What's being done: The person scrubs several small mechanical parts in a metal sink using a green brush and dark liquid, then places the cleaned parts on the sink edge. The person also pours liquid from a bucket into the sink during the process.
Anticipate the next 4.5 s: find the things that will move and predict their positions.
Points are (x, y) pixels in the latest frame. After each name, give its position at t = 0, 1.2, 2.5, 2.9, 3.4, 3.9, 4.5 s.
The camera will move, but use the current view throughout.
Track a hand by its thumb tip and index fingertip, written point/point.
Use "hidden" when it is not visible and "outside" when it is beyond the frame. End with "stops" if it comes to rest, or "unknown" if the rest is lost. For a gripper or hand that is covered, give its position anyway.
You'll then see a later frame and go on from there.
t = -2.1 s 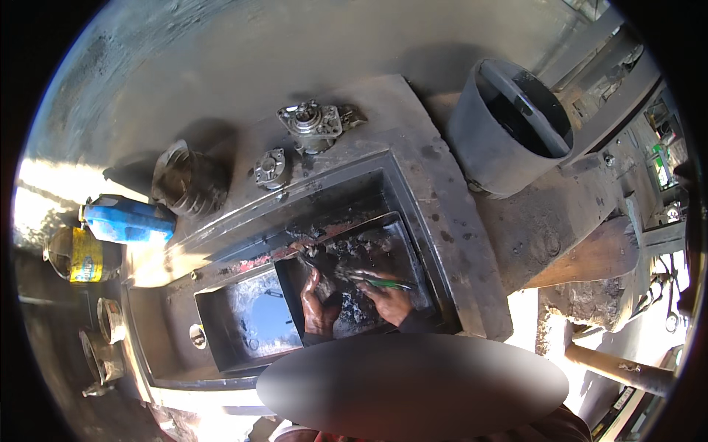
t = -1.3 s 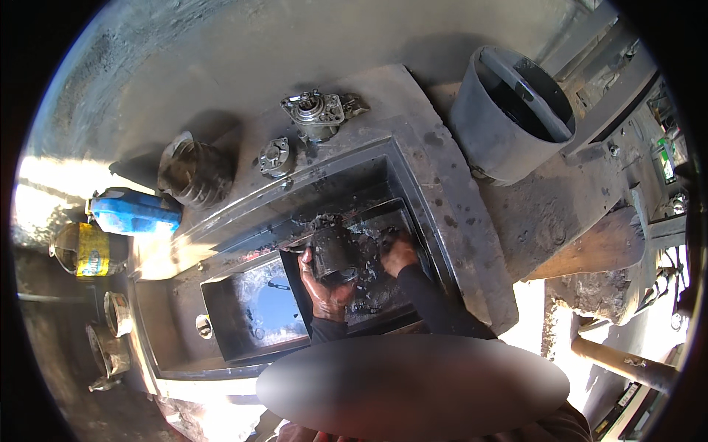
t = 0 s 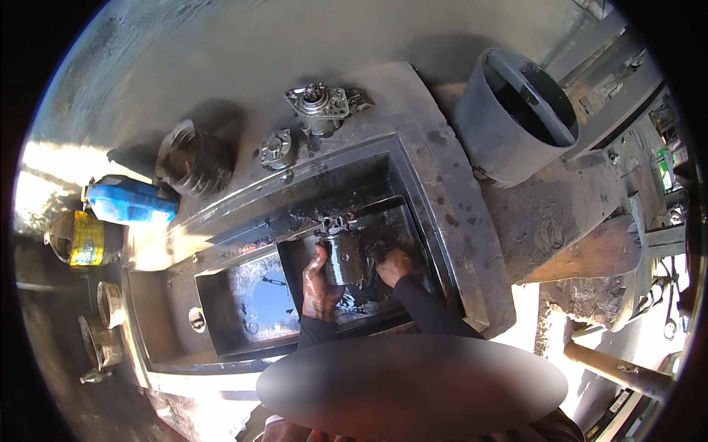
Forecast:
green-handled brush: (381, 253) (401, 246) hidden hidden hidden hidden hidden
dark cylindrical motor body: (345, 253) (330, 230) (367, 108) hidden hidden hidden hidden
round metal gear housing: hidden hidden hidden (601, 137) (598, 137) (614, 176) (590, 188)
small metal solenoid cylinder: hidden hidden (614, 159) (614, 159) (614, 159) (614, 159) (606, 174)
left hand: (313, 244)/(335, 235) (355, 242)/(339, 227) (388, 114)/(356, 107) (482, 84)/(467, 65) (598, 117)/(583, 106) (605, 161)/(605, 168) (588, 181)/(567, 176)
right hand: (374, 263)/(373, 261) (380, 248)/(379, 247) (602, 259)/(599, 259) (604, 156)/(604, 158) (592, 139)/(599, 137) (615, 177)/(608, 175) (599, 171)/(599, 169)

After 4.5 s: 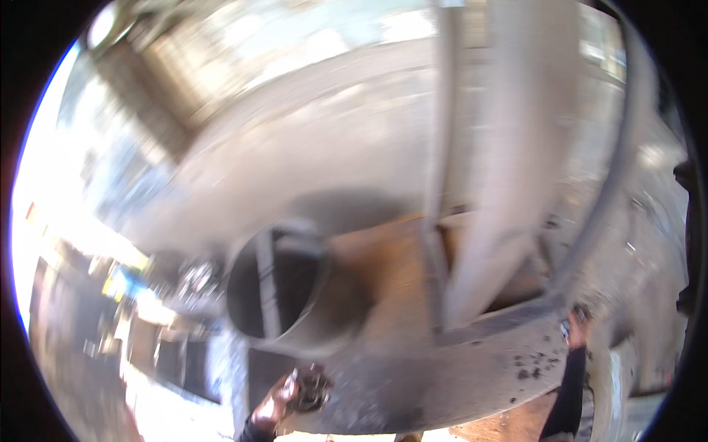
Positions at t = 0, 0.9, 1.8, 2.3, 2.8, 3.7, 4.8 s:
green-handled brush: hidden (206, 370) (222, 359) (219, 359) (218, 355) (200, 355) (194, 353)
round metal gear housing: (310, 389) (186, 366) (219, 356) (202, 342) (208, 347) (199, 346) (200, 346)
left hand: (292, 380)/(323, 365) (177, 354)/(188, 349) (224, 359)/(229, 354) (209, 344)/(216, 344) (213, 349)/(219, 348) (203, 349)/(209, 350) (201, 347)/(214, 348)
right hand: (567, 313)/(573, 307) (264, 378)/(273, 370) (229, 368)/(236, 364) (222, 364)/(234, 367) (224, 358)/(230, 366) (211, 366)/(214, 364) (202, 356)/(210, 356)

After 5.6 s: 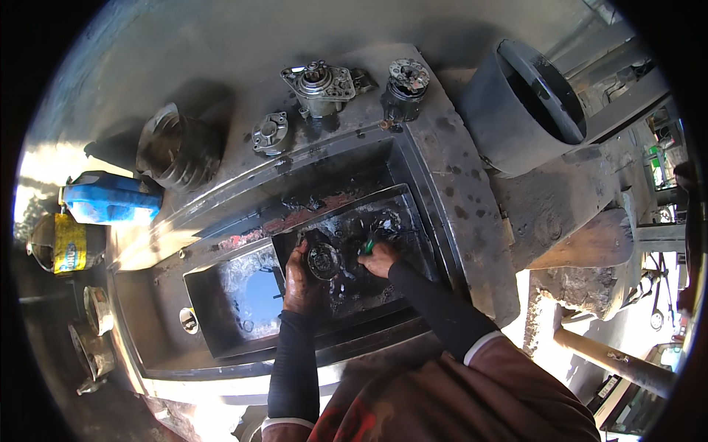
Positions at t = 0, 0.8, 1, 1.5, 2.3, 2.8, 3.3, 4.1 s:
green-handled brush: (368, 248) (382, 234) (371, 247) (358, 251) (349, 230) (355, 228) (372, 221) (369, 260)
round metal gear housing: (322, 260) (319, 264) (318, 263) (327, 250) (329, 274) (335, 278) (333, 280) (340, 266)
left hand: (305, 241)/(318, 237) (304, 245)/(319, 242) (307, 247)/(322, 246) (311, 252)/(324, 246) (309, 258)/(330, 251) (311, 252)/(331, 248) (306, 256)/(327, 251) (324, 241)/(340, 240)
right hand: (359, 250)/(367, 249) (367, 237)/(371, 238) (353, 260)/(353, 252) (345, 247)/(340, 249) (331, 243)/(341, 241) (334, 240)/(344, 241) (359, 237)/(367, 231) (346, 258)/(344, 258)

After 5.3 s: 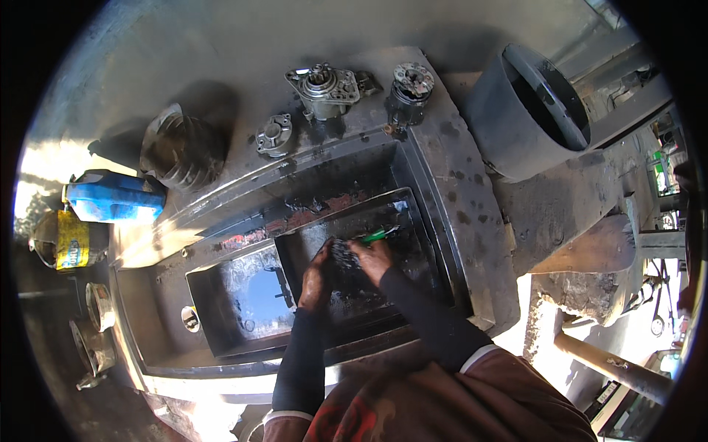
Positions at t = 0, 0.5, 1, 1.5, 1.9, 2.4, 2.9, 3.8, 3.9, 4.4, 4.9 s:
green-handled brush: (373, 238) (356, 240) (359, 244) (356, 246) (339, 266) (339, 264) (342, 263) (351, 254) (354, 252) (355, 251) (373, 248)
round metal gear housing: (338, 261) (337, 267) (339, 272) (332, 271) (328, 264) (328, 266) (324, 266) (328, 257) (328, 257) (323, 254) (322, 254)
left hand: (322, 249)/(335, 241) (320, 247)/(336, 245) (323, 245)/(341, 247) (319, 243)/(339, 244) (314, 242)/(333, 241) (315, 244)/(334, 241) (310, 245)/(329, 241) stops
right hand: (351, 249)/(355, 252) (337, 256)/(340, 250) (344, 261)/(341, 255) (341, 260)/(336, 254) (335, 263)/(330, 261) (335, 261)/(330, 258) (344, 261)/(337, 256) (341, 265)/(343, 257) (338, 262)/(342, 262) (333, 256)/(335, 251) (354, 258)/(360, 253)

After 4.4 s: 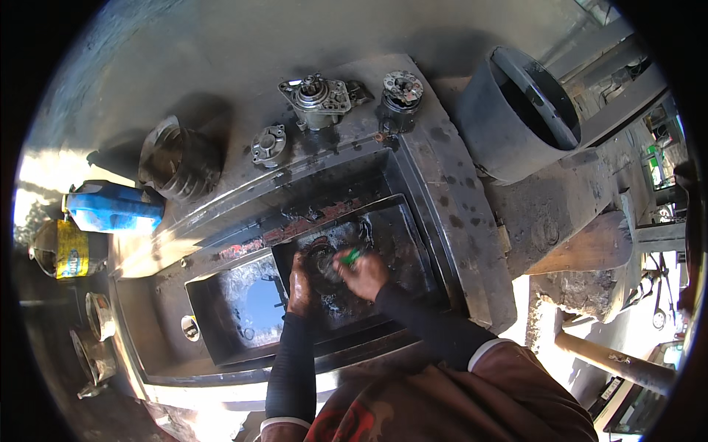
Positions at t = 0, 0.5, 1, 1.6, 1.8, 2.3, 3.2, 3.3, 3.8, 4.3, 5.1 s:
green-handled brush: (350, 257) (368, 255) (366, 263) (437, 250) (437, 250) (437, 250) (376, 246) (370, 244) (359, 247) (368, 234) (375, 238)
round metal gear housing: (320, 262) (318, 261) (317, 257) (268, 201) (242, 144) (252, 142) (268, 139) stops
small metal solenoid cylinder: hidden hidden hidden (505, 239) (505, 239) (504, 240) (325, 280) (322, 280) (341, 269) (336, 275) (331, 278)
left hand: (301, 249)/(323, 242) (306, 250)/(323, 243) (315, 257)/(321, 249) (267, 195)/(262, 191) (234, 139)/(235, 135) (244, 142)/(230, 148) (352, 285)/(336, 264) (348, 285)/(332, 263) (345, 280)/(332, 259) (348, 282)/(342, 267) (346, 279)/(348, 266)
right hand: (329, 263)/(331, 259) (350, 265)/(356, 260) (352, 274)/(360, 271) (451, 227)/(454, 218) (508, 226)/(515, 221) (499, 244)/(501, 242) (368, 251)/(385, 253) (366, 249)/(381, 250) (357, 243)/(363, 241) (358, 239)/(366, 238) (372, 249)/(374, 239)

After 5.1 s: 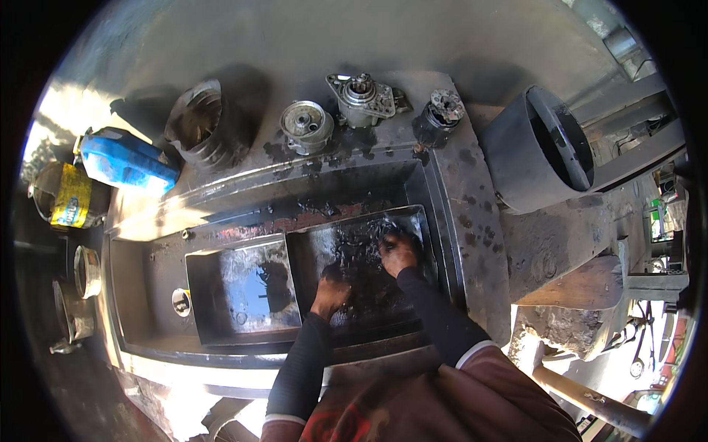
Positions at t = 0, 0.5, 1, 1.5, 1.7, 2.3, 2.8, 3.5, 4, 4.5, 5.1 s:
green-handled brush: (388, 243) (385, 255) (381, 254) (387, 250) (384, 251) (374, 269) (372, 283) (364, 257) (386, 248) (385, 258) (384, 251)
small metal solenoid cylinder: (335, 275) (342, 272) (333, 269) (325, 261) (329, 263) (336, 263) (338, 265) (333, 256) (329, 256) (335, 263) (335, 259)
left hand: (350, 279)/(354, 266) (353, 282)/(356, 263) (332, 260)/(338, 257) (320, 249)/(324, 246) (321, 252)/(322, 251) (334, 248)/(338, 245) (337, 250)/(326, 249) (332, 243)/(317, 244) (327, 246)/(318, 241) (326, 244)/(335, 244) (322, 243)/(326, 239)
right hand: (380, 254)/(383, 244) (372, 248)/(384, 247) (365, 258)/(373, 262) (366, 252)/(373, 251) (364, 262)/(375, 262) (368, 267)/(370, 262) (368, 278)/(365, 266) (365, 255)/(368, 252) (376, 260)/(380, 254) (369, 256)/(372, 262) (370, 256)/(372, 253)

